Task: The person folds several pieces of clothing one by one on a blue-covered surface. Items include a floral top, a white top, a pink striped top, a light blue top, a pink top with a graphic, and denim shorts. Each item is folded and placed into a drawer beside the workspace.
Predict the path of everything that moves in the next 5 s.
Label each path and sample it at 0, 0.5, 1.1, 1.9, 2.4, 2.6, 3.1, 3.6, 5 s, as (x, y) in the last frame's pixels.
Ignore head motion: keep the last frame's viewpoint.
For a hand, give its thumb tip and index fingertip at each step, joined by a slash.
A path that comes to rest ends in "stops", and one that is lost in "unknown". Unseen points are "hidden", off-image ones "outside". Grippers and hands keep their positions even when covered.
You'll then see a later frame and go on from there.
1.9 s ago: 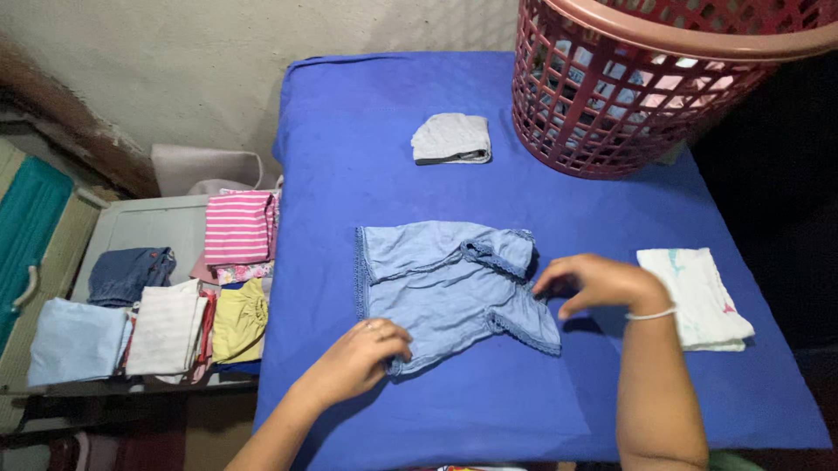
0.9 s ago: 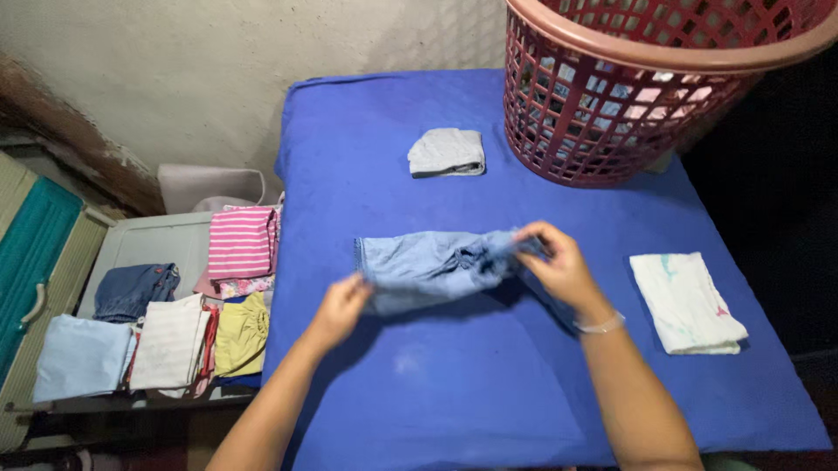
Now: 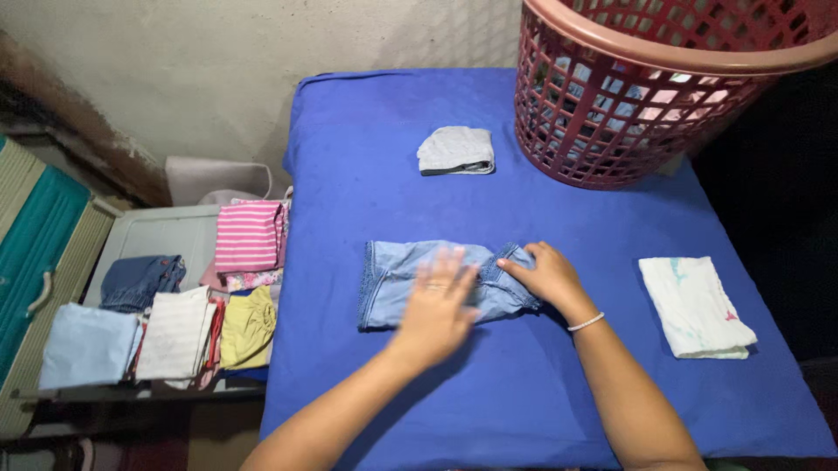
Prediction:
light blue denim top: (448, 281) (427, 277) (408, 283) (402, 283) (364, 293) (251, 303) (155, 337) (176, 337) (191, 329)
left hand: (475, 310)/(471, 268) (388, 251)/(415, 243) (398, 268)/(376, 239) (409, 275)/(369, 258) (358, 287)/(322, 264) (240, 302)/(188, 286) (152, 337)/(128, 295) (172, 331)/(158, 295) (215, 322)/(204, 301)
right hand: (501, 264)/(526, 255) (445, 262)/(454, 231) (416, 272)/(419, 232) (405, 293)/(413, 246) (424, 279)/(429, 231) (427, 282)/(424, 249) (422, 283)/(418, 256) (425, 280)/(421, 258) (428, 277)/(423, 256)

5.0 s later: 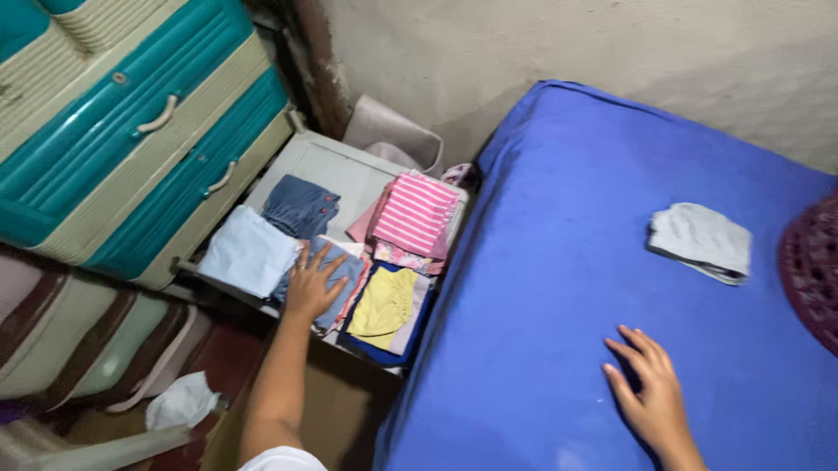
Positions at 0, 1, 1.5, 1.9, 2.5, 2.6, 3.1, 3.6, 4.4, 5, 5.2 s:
light blue denim top: (327, 279) (324, 295) (338, 306) stops
pink top with strawberry graphic: hidden hidden hidden hidden outside outside outside outside (631, 289) (593, 368) (600, 375)
red plastic laundry basket: (814, 268) (814, 268) (814, 268) outside outside outside outside outside stops
left hand: (347, 280)/(345, 255) (347, 289)/(336, 257) (445, 285)/(444, 252) (692, 375)/(729, 349) outside outside outside (772, 310)/(787, 290) (541, 265)/(528, 238) (526, 311)/(529, 281) (552, 325)/(572, 282)
right hand: (607, 367)/(611, 340) (598, 371)/(602, 348) (649, 369)/(658, 342) outside outside outside unknown

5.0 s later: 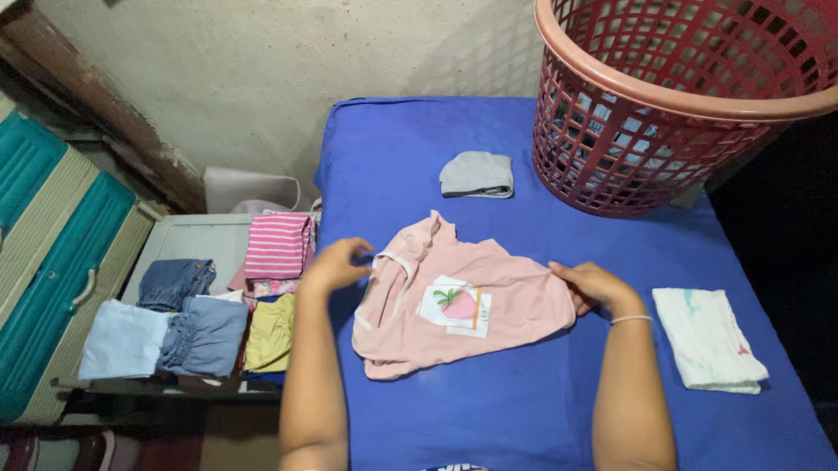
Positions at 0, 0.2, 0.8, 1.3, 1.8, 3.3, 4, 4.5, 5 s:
pink top with strawberry graphic: (458, 301) (458, 302) (459, 289) (464, 254) (481, 304) (451, 292) (446, 312) stops
left hand: (374, 277)/(371, 253) (399, 278)/(399, 239) (360, 241)/(371, 216) (343, 217)/(347, 199) (270, 276)/(254, 257) (352, 379)/(348, 365) (417, 289)/(402, 256) (352, 266)/(328, 250) (340, 243)/(336, 248)
right hand: (554, 267)/(561, 294) (546, 267)/(563, 290) (558, 240)/(547, 236) (609, 213)/(598, 200) (658, 271)/(762, 233) (576, 347)/(575, 327) (433, 296)/(435, 264) (527, 258)/(548, 245) (524, 250)/(535, 236)

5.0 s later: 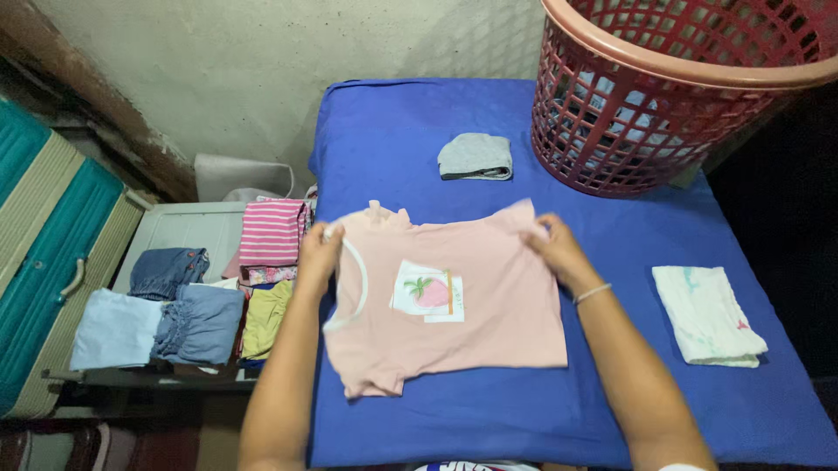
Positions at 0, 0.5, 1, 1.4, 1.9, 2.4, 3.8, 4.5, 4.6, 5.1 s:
pink top with strawberry graphic: (443, 296) (463, 192) (461, 259) (464, 259) (457, 259) (470, 258) (456, 256) (468, 263) (468, 261) (461, 274)
left hand: (341, 226)/(337, 232) (330, 221)/(308, 195) (353, 302)/(341, 283) (445, 305)/(440, 271) (370, 281)/(362, 263) (371, 283)/(360, 284) (376, 275)/(369, 260) (394, 204)/(386, 208) (392, 198)/(388, 201) (355, 254)/(355, 248)
right hand: (525, 233)/(535, 219) (573, 234)/(596, 199) (564, 293)/(572, 270) (462, 292)/(455, 257) (514, 266)/(524, 232) (388, 269)/(402, 263) (491, 223)/(487, 211) (535, 221)/(545, 218) (542, 215)/(550, 212) (567, 242)/(563, 236)

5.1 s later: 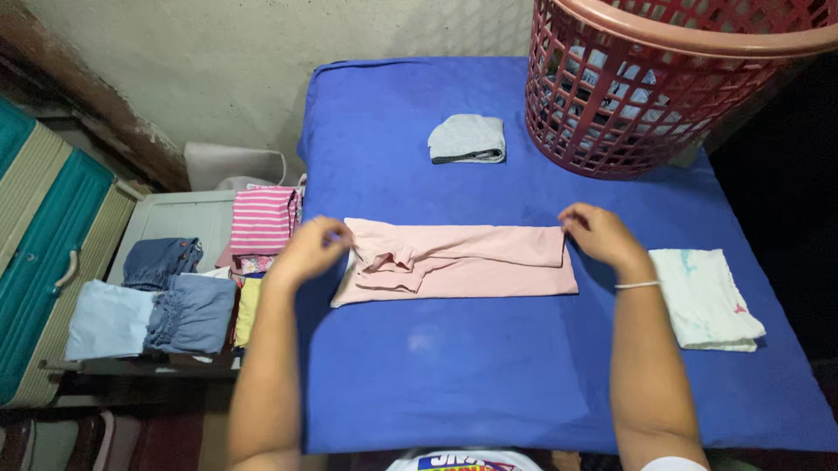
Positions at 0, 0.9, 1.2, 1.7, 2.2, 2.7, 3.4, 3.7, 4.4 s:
pink top with strawberry graphic: (456, 262) (456, 257) (458, 255) (455, 255) (455, 254) (454, 253) (418, 259) (417, 260) (431, 257)
left hand: (345, 244)/(346, 237) (402, 241)/(399, 223) (421, 260)/(417, 225) (450, 266)/(445, 228) (451, 268)/(445, 228) (483, 285)/(487, 245) (456, 268)/(461, 235) (455, 264)/(451, 239) (464, 231)/(482, 228)
right hand: (566, 226)/(562, 220) (543, 257)/(540, 238) (557, 239)/(557, 231) (490, 243)/(496, 207) (530, 242)/(554, 207) (540, 235)/(556, 224) (469, 259)/(475, 216) (461, 273)/(461, 230) (485, 247)/(496, 190)

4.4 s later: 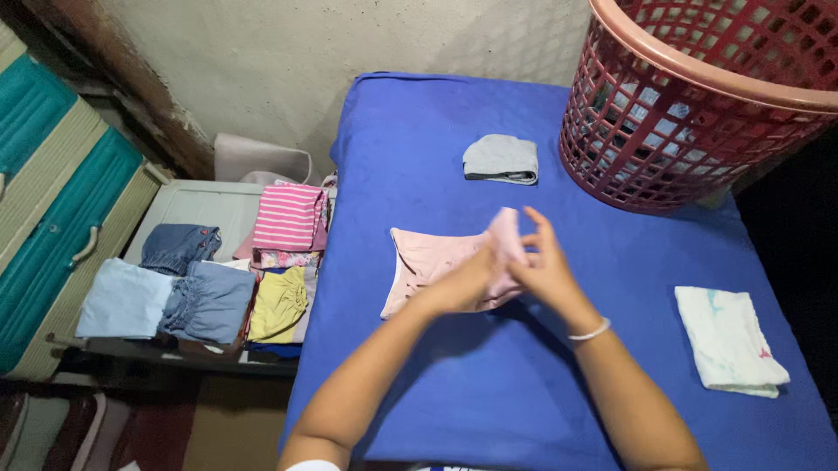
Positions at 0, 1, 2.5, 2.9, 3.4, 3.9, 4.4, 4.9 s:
pink top with strawberry graphic: (454, 267) (434, 270) (448, 219) (323, 300) (195, 317) (207, 292) (220, 296) (215, 295)
left hand: (491, 246)/(507, 245) (448, 242)/(445, 220) (411, 247)/(426, 239) (284, 296)/(307, 282) (141, 336)/(168, 315) (167, 313)/(185, 298) (187, 314)/(153, 317) (242, 285)/(238, 266)
right hand: (510, 264)/(527, 209) (441, 275)/(446, 239) (459, 256)/(446, 231) (378, 366)/(359, 353) (397, 333)/(387, 323) stops

